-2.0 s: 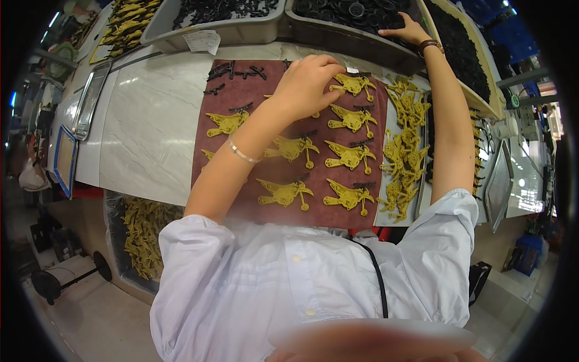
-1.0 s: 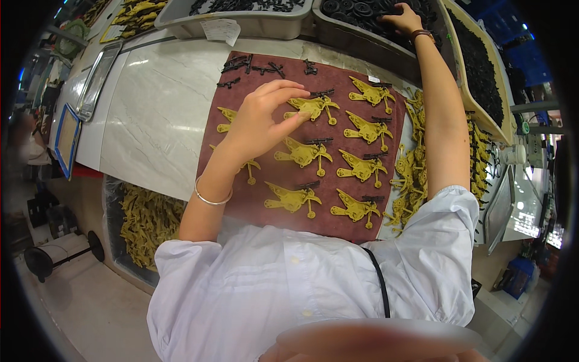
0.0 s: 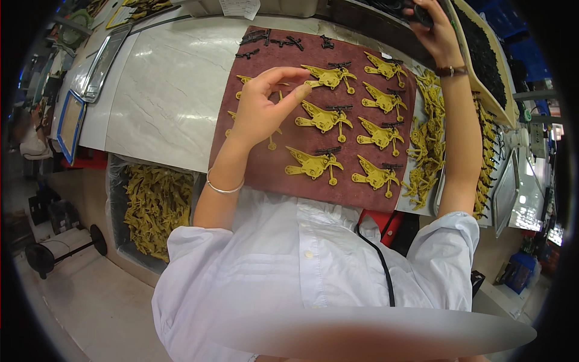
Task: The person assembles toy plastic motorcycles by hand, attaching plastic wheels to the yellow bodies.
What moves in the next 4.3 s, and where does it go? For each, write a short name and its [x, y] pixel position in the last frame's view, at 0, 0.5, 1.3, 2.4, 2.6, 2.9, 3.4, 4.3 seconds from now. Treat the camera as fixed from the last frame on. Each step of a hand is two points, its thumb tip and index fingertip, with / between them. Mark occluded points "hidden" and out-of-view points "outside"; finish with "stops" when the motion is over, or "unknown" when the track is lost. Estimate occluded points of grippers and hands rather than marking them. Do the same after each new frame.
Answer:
handful of black toy wheels: [420, 14] [321, 102] [314, 101] [331, 96] [341, 96] [356, 105] [349, 111] [338, 86]
black toy wheel: hidden hidden [283, 97] [239, 98] [239, 96] hidden hidden hidden
black toy wheel: hidden hidden hidden hidden [297, 97] [297, 97] [294, 86] [289, 65]
black toy wheel: hidden hidden hidden [299, 89] [309, 85] [325, 92] [318, 97] [311, 75]
left hand: [304, 89]/[306, 73] [287, 88]/[290, 82] [280, 92]/[285, 85] [240, 90]/[238, 87] [240, 89]/[238, 85] [269, 86]/[267, 72] [287, 100]/[301, 81] [296, 76]/[288, 57]
right hand: [417, 3]/[419, 4] [306, 107]/[296, 85] [300, 107]/[292, 81] [310, 86]/[316, 83] [320, 86]/[326, 83] [335, 96]/[340, 93] [327, 98]/[332, 95] [320, 77]/[325, 74]

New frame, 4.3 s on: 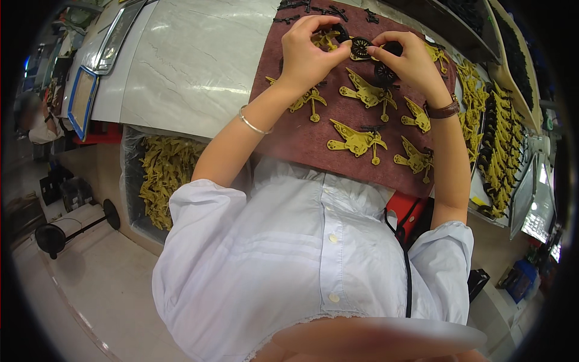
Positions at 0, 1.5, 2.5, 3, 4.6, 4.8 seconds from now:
handful of black toy wheels: [387, 63] [398, 78] [354, 67] [354, 68] [393, 165] [397, 160]
black toy wheel: [339, 33] [338, 55] [267, 99] stops
black toy wheel: [360, 48] [372, 59] [331, 61] [333, 62] stops
left hand: [346, 46]/[339, 25] [328, 61]/[341, 46] [264, 96]/[263, 88] [264, 97]/[259, 87] [371, 156]/[374, 147] [373, 158]/[372, 148]
right hand: [370, 51]/[374, 49] [381, 63]/[382, 61] [337, 59]/[344, 56] [341, 59]/[348, 55] [391, 167]/[383, 143] [391, 160]/[390, 140]

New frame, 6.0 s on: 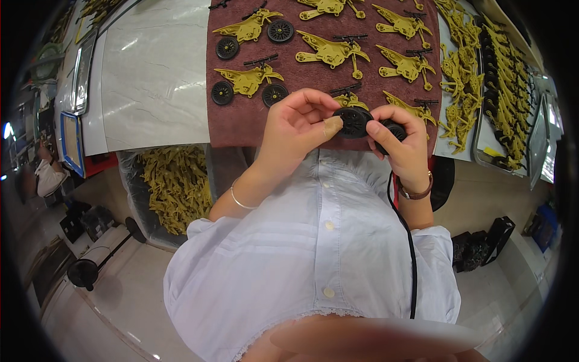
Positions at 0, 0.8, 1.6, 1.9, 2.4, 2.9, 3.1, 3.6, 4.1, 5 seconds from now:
handful of black toy wheels: [391, 134] [390, 136] [389, 134] [400, 131] [375, 106] hidden hidden hidden hidden hidden
black toy wheel: [348, 122] [304, 119] [312, 123] [310, 122] [307, 121] stops
black toy wheel: hidden hidden hidden hidden hidden [342, 62] [304, 58] stops
black toy wheel: hidden hidden hidden hidden hidden [382, 55] [363, 64] stops
left hand: [335, 125]/[330, 102] [295, 118]/[289, 104] [324, 125]/[335, 99] [324, 125]/[339, 100] [360, 110]/[362, 94] [323, 64]/[325, 47] [298, 49]/[299, 40] [301, 52]/[298, 42] [312, 52]/[314, 34] [322, 62]/[331, 43]
right hand: [366, 125]/[367, 122] [367, 128]/[376, 125] [365, 128]/[377, 124] [373, 122]/[381, 117] [374, 92]/[374, 83] [387, 61]/[376, 52] [362, 65]/[356, 51] [357, 74]/[357, 54] [357, 77]/[356, 58] [361, 64]/[371, 47]

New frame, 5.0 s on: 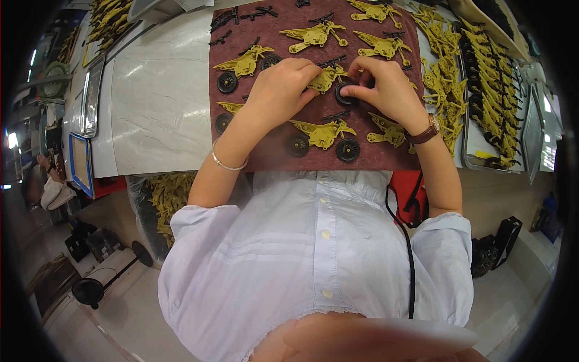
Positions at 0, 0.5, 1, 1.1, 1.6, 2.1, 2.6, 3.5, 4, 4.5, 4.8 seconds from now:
black toy wheel: hidden [301, 24] [286, 28] [285, 26] [292, 38] [293, 48] hidden hidden [293, 52] stops
handful of black toy wheels: hidden hidden hidden hidden hidden hidden [265, 20] [266, 34] [241, 37] [243, 42] [244, 40]
left hand: [311, 92]/[317, 73] [293, 30]/[291, 21] [277, 32]/[275, 23] [278, 32]/[276, 23] [284, 40]/[282, 33] [289, 47]/[288, 37] [221, 15]/outside [238, 16]/[268, 9] [222, 15]/[240, 12] [235, 16]/[247, 24] [227, 14]/[243, 21]
right hand: [345, 90]/[353, 73] [310, 21]/outside outside outside outside outside [251, 26]/[242, 4] [267, 24]/[265, 6] [344, 41]/[345, 31] [348, 39]/[353, 33] [328, 4]/[320, 9]

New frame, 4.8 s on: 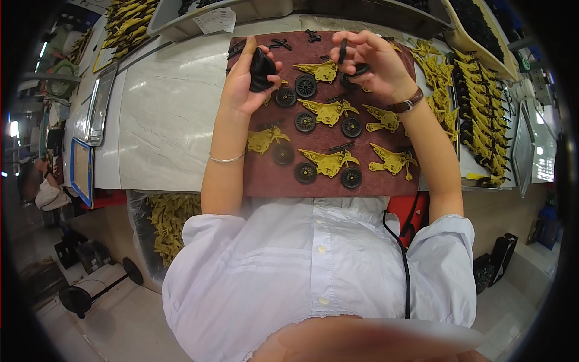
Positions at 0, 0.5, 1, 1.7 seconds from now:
black toy wheel: [343, 52] [354, 52] [362, 53] [360, 54]
black toy wheel: [359, 69] hidden hidden [400, 58]
left hand: [248, 43]/[262, 52] [251, 47]/[269, 41] [256, 49]/[276, 43] [257, 51]/[277, 46]
right hand: [341, 43]/[333, 46] [310, 86]/[314, 75] [362, 47]/[371, 47] [397, 58]/[398, 53]

